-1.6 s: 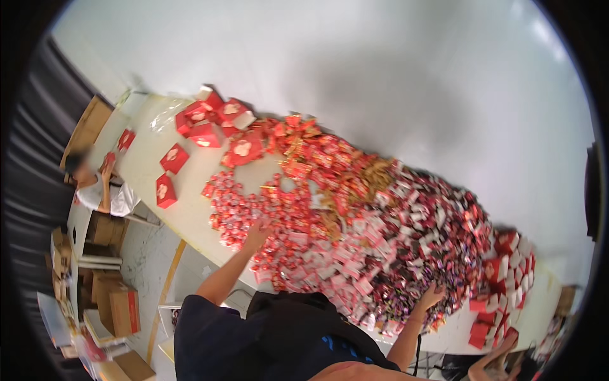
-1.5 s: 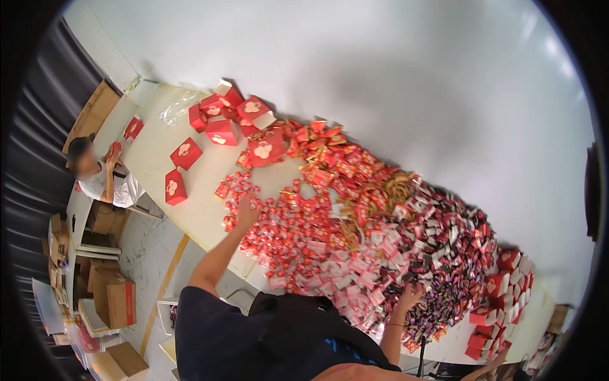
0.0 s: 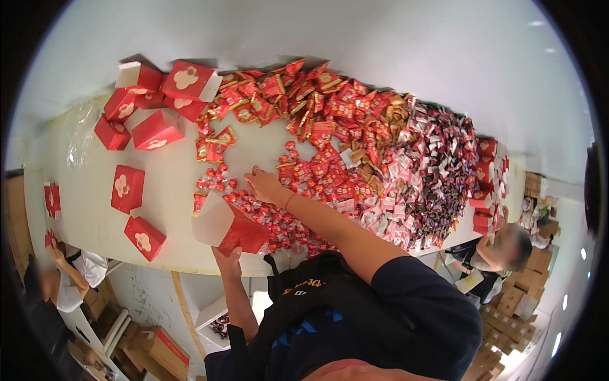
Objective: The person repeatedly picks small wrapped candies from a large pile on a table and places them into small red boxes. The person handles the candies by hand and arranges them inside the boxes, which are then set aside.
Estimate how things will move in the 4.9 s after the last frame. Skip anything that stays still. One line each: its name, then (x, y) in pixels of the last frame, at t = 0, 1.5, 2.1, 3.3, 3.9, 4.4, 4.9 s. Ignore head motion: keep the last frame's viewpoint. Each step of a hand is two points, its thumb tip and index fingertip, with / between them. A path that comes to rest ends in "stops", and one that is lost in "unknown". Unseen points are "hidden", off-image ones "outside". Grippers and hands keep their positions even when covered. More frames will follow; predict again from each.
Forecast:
small red gift box: (233, 228) (327, 246) (348, 256) (370, 253) (385, 249) (360, 252) (338, 220)
handful of red and pink candies: (255, 178) (411, 254) (418, 279) (397, 254) (411, 247) (396, 247) (379, 223)
handful of assorted wrapped candies: hidden hidden hidden (422, 205) (452, 174) (403, 113) (428, 138)
left hand: (239, 247)/(215, 227) (329, 275)/(331, 237) (372, 270)/(377, 240) (396, 243)/(400, 242) (410, 236)/(410, 238) (392, 237)/(396, 235) (377, 223)/(377, 210)
right hand: (254, 189)/(250, 181) (414, 251)/(421, 250) (413, 280)/(411, 276) (418, 210)/(422, 206) (449, 173)/(451, 175) (400, 118)/(405, 108) (427, 135)/(420, 130)

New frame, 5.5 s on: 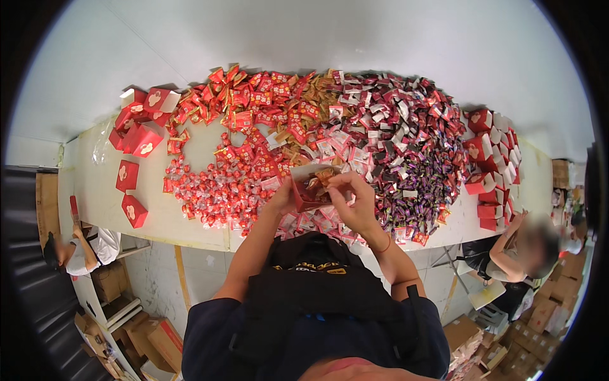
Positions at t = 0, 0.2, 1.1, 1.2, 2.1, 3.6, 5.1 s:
small red gift box: (312, 188) (313, 198) (479, 200) stops
small red gift box: (145, 140) (145, 140) (145, 140) (145, 140) (145, 148) (169, 174) (264, 217)
handful of assorted wrapped candies: (324, 181) (322, 198) hidden hidden hidden hidden hidden
handful of red and pink candies: hidden hidden hidden hidden hidden (273, 108) (261, 213)
left hand: (285, 176)/(320, 172) (313, 180)/(328, 186) (245, 198)/(246, 199) (212, 197)/(210, 198) (156, 159)/(141, 147) (181, 187)/(171, 180) (277, 229)/(256, 196)
right hand: (333, 191)/(334, 185) (340, 230)/(364, 185) (463, 201)/(467, 207) (454, 196)/(457, 201) (191, 143)/(177, 129) (270, 110)/(276, 103) (262, 219)/(258, 208)

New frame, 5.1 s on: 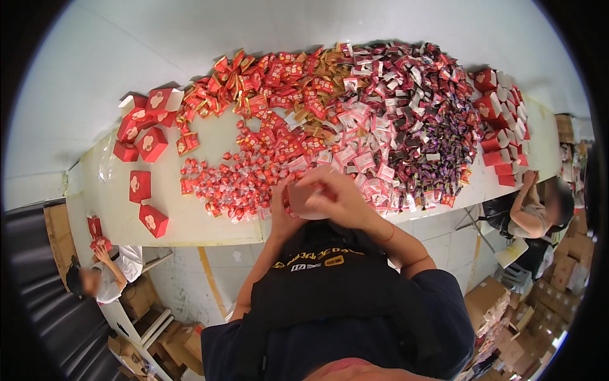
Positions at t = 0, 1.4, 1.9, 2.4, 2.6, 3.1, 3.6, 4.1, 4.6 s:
small red gift box: (304, 198) (301, 150) (302, 136) (335, 128) (364, 128) (429, 164) (469, 144) (465, 133) (442, 151)
handful of red and pink candies: (307, 191) (301, 167) (295, 162) (312, 159) (326, 157) (372, 177) (408, 160) (409, 151) (395, 160)
handful of assorted wrapped candies: hidden (335, 99) (324, 105) (374, 89) (362, 96) (427, 154) (432, 140) (458, 136) (461, 141)
left hand: (316, 209)/(289, 179) (305, 179)/(283, 155) (302, 173)/(283, 153) (320, 168)/(309, 156) (343, 164)/(330, 152) (386, 188)/(378, 167) (419, 172)/(413, 153) (416, 163)/(406, 147) (398, 172)/(393, 147)
right hand: (310, 198)/(304, 187) (332, 101)/(333, 95) (321, 113)/(323, 106) (375, 84)/(376, 94) (358, 95)/(364, 98) (426, 151)/(423, 150) (431, 138)/(432, 138) (456, 133)/(459, 134) (462, 144)/(458, 138)

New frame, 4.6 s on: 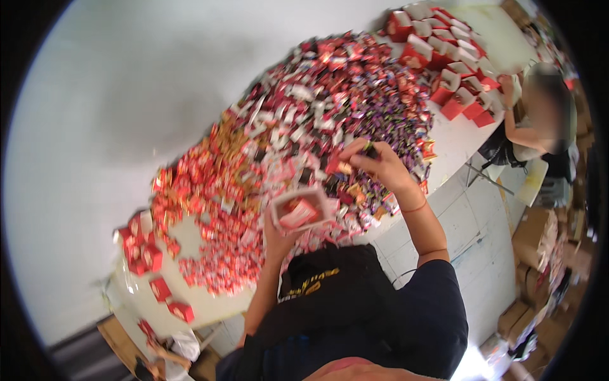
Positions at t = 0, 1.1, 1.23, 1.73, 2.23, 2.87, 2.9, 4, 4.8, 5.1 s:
small red gift box: (300, 211) (441, 157) (452, 154) (434, 112) stops
small red gift box: hidden hidden hidden (165, 267) (170, 241) (187, 278) (187, 278) (196, 281) (236, 287) (252, 303)
handful of red and pink candies: hidden hidden hidden hidden hidden (197, 202) (196, 199) (237, 180) (245, 252) (234, 304)
left hand: (308, 223)/(291, 202) (337, 240)/(327, 215) (311, 248)/(301, 231) (218, 274)/(213, 274) (181, 243)/(164, 249) (192, 283)/(184, 288) (192, 283)/(183, 287) (201, 289)/(187, 287) (235, 308)/(225, 277) (249, 319)/(244, 279)
right hand: (353, 161)/(345, 156) (434, 162)/(453, 160) (447, 151)/(463, 149) (387, 164)/(397, 154) (225, 219)/(220, 213) (195, 207)/(195, 201) (195, 203)/(195, 195) (231, 189)/(238, 177) (241, 264)/(237, 251) (239, 319)/(229, 304)

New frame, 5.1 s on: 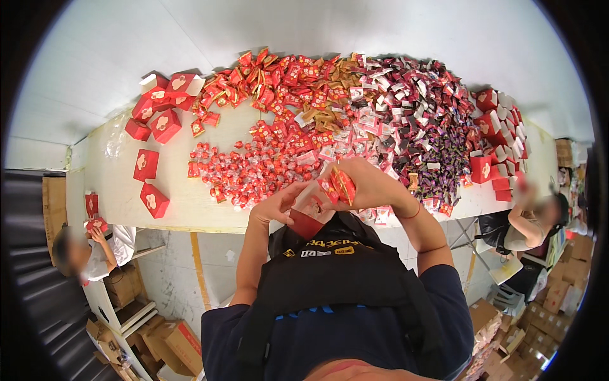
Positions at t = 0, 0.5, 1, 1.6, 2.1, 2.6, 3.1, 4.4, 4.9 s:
small red gift box: (308, 211) (315, 201) (323, 170) (307, 150) (319, 157) (351, 157) (373, 157) (407, 169) (479, 205)
handful of red and pink candies: (338, 186) (328, 195) (324, 186) hidden hidden hidden hidden hidden hidden
handful of assorted wrapped candies: hidden hidden hidden (337, 87) (391, 112) (437, 136) (451, 138) (395, 174) hidden
left hand: (294, 227)/(311, 183) (295, 206)/(324, 183) (308, 206)/(311, 184) (307, 176)/(305, 168) (312, 182)/(311, 171) (336, 182)/(333, 171) (354, 180)/(352, 170) (381, 195)/(380, 157) (412, 187)/(414, 169)
right hand: (328, 208)/(327, 184) (321, 200)/(326, 184) (323, 182)/(332, 153) (333, 92)/(334, 87) (389, 113)/(398, 112) (432, 135)/(436, 140) (448, 138)/(450, 142) (431, 197)/(450, 147) (465, 209)/(472, 214)

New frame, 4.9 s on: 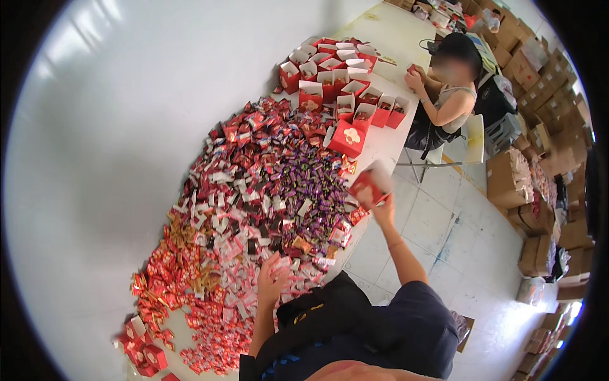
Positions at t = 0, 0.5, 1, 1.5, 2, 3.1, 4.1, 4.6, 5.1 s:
small red gift box: (372, 185) (372, 139) (372, 139) hidden hidden hidden hidden hidden hidden
small red gift box: (135, 329) (135, 329) (135, 329) (142, 333) (188, 378) outside (223, 345) (233, 340) (247, 336)
handful of red and pink candies: hidden hidden hidden (166, 337) (189, 348) (213, 289) (220, 323) (209, 351) (223, 347)
left hand: (289, 273)/(278, 255) (244, 305)/(239, 299) (159, 345)/(148, 344) (151, 338)/(135, 319) outside/(187, 378) outside/(221, 378) (239, 352)/(209, 348) (249, 346)/(218, 338) (261, 337)/(233, 332)
right hand: (367, 200)/(380, 190) (373, 153)/(376, 149) (300, 249)/(300, 246) (173, 339)/(162, 335) (192, 349)/(185, 347) (213, 297)/(213, 287) (221, 328)/(219, 323) (206, 360)/(200, 351) (211, 333)/(211, 334)

